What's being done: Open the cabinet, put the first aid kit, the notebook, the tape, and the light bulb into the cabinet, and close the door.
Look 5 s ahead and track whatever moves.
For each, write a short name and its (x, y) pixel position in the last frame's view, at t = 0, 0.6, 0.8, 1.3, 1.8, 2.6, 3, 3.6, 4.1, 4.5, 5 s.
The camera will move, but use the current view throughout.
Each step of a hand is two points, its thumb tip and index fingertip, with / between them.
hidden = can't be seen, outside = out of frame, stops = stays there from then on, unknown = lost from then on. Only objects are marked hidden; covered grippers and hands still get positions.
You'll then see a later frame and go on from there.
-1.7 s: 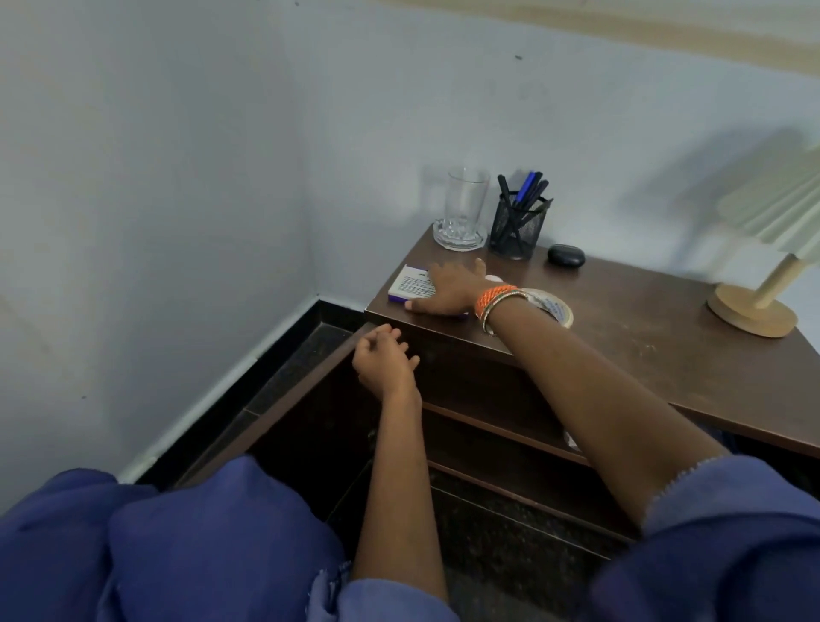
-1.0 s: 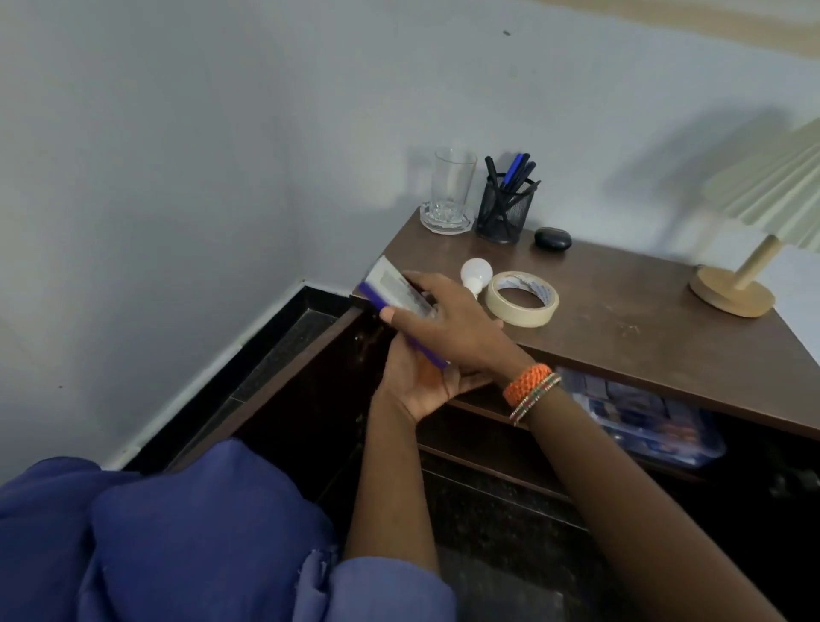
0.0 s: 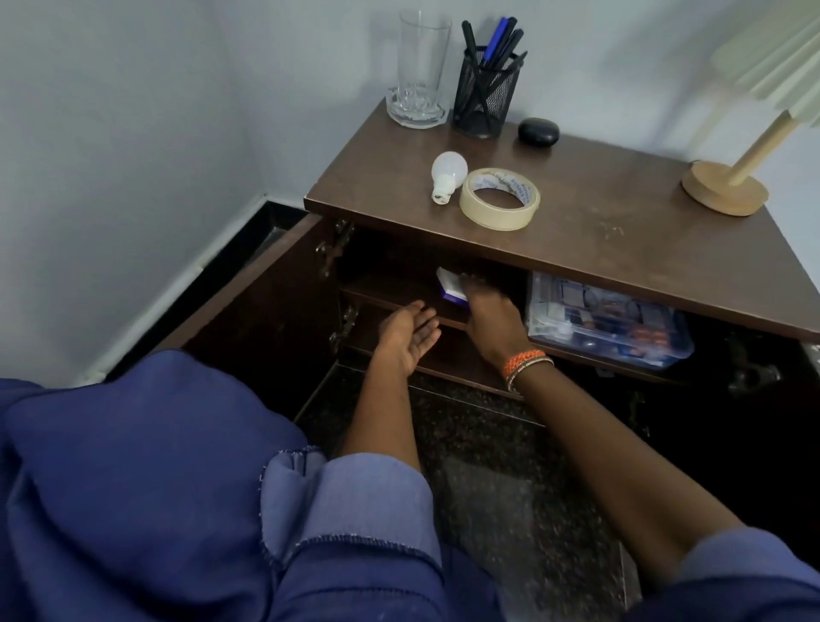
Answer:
roll of beige masking tape: (500, 197) (500, 197) (500, 197) (500, 197) (501, 204) (416, 361) (407, 336) (415, 334) stops
white light bulb: (447, 176) (447, 176) (447, 176) (447, 176) (447, 176) (447, 176) (447, 176) (447, 176) (447, 176) (447, 176) (480, 192)
left hand: (422, 308)/(428, 305) (438, 293)/(446, 295) (422, 298)/(436, 297) (423, 314)/(426, 309) (417, 329)/(424, 323) (361, 365)/(373, 366) (369, 332)/(390, 340) (390, 324)/(403, 322) (436, 217)/(456, 224) (451, 185)/(459, 176) (432, 211)/(446, 206)
right hand: (476, 314)/(463, 277) (449, 320)/(462, 278) (454, 317)/(462, 277) (444, 298)/(442, 262) (489, 226)/(495, 225) (416, 389)/(406, 372) (409, 352)/(412, 332) (444, 317)/(428, 316) (497, 214)/(473, 219) (483, 163)/(487, 154) (466, 169)/(479, 185)

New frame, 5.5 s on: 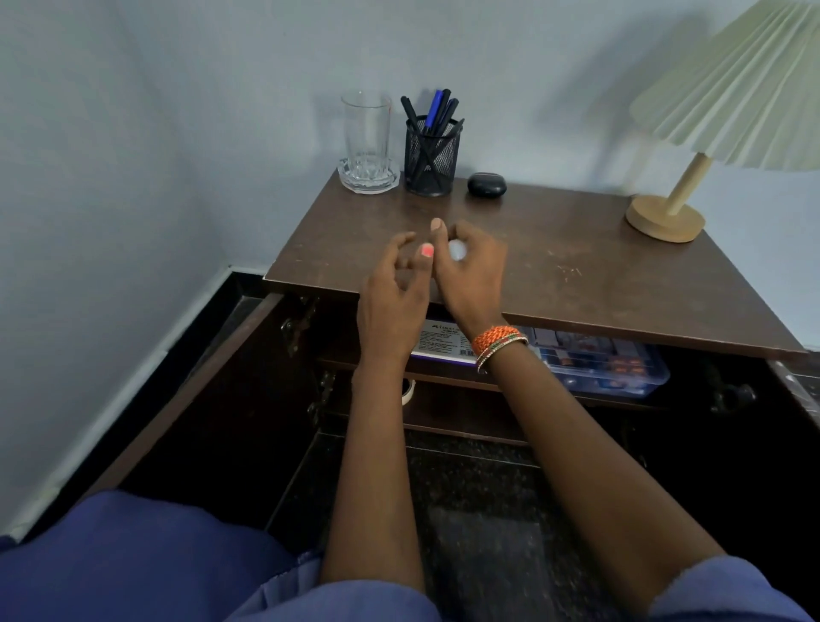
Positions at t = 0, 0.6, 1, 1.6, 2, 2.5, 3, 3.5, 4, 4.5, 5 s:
white light bulb: (456, 250) (432, 339) (391, 381) (356, 323) (355, 321) (354, 321) (354, 322) (351, 318) (347, 321) stops
left hand: (428, 244)/(425, 239) (417, 295)/(426, 328) (377, 372)/(385, 382) (336, 370)/(331, 360) (353, 382)/(348, 369) (349, 380)/(345, 369) (346, 379)/(342, 370) (345, 379)/(341, 369) (343, 378)/(339, 370) (346, 376)/(341, 366) (354, 345)/(357, 336)
right hand: (438, 216)/(438, 256) (410, 316)/(417, 327) (392, 391)/(403, 374) (351, 328)/(371, 306) (348, 332)/(369, 305) (349, 334)/(372, 305) (348, 331)/(374, 306) (342, 329)/(374, 303) (342, 336)/(373, 313) (345, 344)/(373, 314) (382, 340)/(381, 326)

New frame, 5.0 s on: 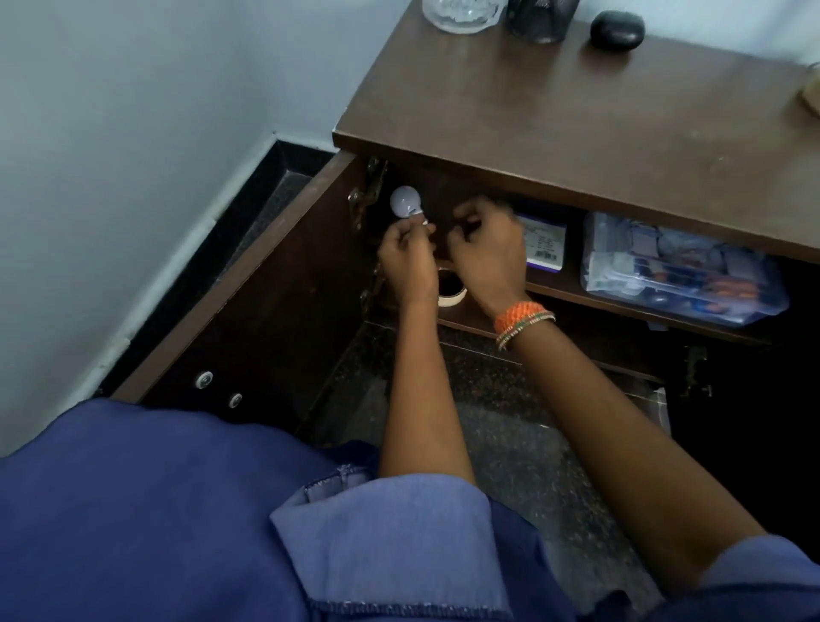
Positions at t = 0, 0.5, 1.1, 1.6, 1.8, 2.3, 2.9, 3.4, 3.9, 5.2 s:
brown wooden cabinet door: (773, 442) (773, 442) (741, 434) (735, 438) (711, 422) (695, 346) (726, 334) (715, 378) (715, 378) (772, 332)
brown wooden cabinet door: (269, 314) (269, 314) (269, 314) (269, 314) (269, 314) (269, 314) (269, 314) (269, 314) (295, 340) (454, 266)
left hand: (424, 231)/(427, 220) (742, 324)/(735, 320) outside outside outside (692, 315)/(692, 318) (567, 276)/(566, 256) (276, 220)/(292, 181) (215, 339)/(255, 333) (559, 259)/(550, 248)
right hand: (457, 227)/(456, 211) outside outside outside outside/(803, 551) (633, 351)/(616, 358) (616, 281)/(612, 293) (256, 334)/(318, 287) (216, 332)/(325, 273) (620, 280)/(638, 278)

